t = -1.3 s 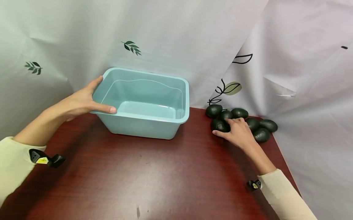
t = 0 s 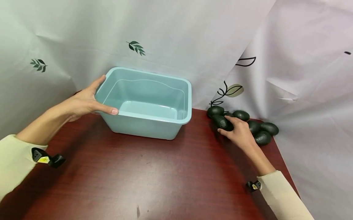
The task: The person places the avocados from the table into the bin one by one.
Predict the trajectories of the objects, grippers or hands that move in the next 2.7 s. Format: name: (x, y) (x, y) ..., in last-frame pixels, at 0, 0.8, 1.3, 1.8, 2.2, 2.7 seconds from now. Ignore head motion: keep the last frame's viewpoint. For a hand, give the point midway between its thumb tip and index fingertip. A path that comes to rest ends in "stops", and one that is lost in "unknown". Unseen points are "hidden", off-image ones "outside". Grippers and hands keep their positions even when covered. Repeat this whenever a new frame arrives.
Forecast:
dark green avocado: (222, 122) (224, 117) (224, 110) (224, 107) (224, 103) (219, 100)
right hand: (221, 123) (224, 117) (225, 111) (225, 108) (223, 104) (219, 101)

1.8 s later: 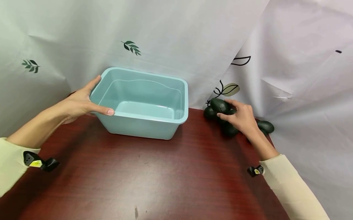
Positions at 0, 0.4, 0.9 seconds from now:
dark green avocado: (220, 106) (220, 102) (215, 99)
right hand: (221, 107) (220, 103) (215, 100)

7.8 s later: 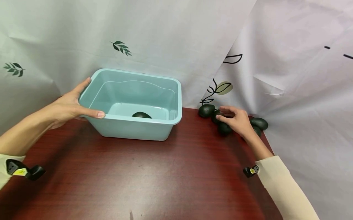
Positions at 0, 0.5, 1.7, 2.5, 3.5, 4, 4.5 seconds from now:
dark green avocado: (225, 128) (225, 128) (226, 128) (224, 129) (223, 124) (222, 118) (222, 113)
right hand: (217, 112) (224, 117) (228, 128) (225, 130) (224, 124) (223, 118) (223, 113)

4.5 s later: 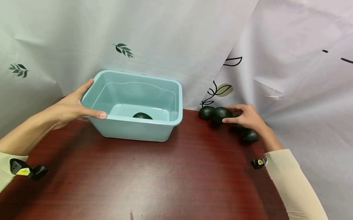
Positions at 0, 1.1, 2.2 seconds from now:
dark green avocado: (222, 114) (220, 106) (215, 98)
right hand: (223, 114) (221, 106) (215, 98)

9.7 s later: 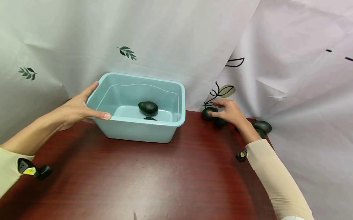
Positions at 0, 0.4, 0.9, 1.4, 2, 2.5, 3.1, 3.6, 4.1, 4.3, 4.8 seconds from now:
dark green avocado: (210, 114) (210, 114) (210, 114) (206, 115) (202, 115) (201, 115) (201, 113) (204, 109) (206, 105) (207, 103) (208, 98)
right hand: (209, 108) (211, 109) (210, 111) (205, 113) (199, 115) (200, 115) (201, 113) (205, 110) (207, 105) (209, 103) (209, 99)

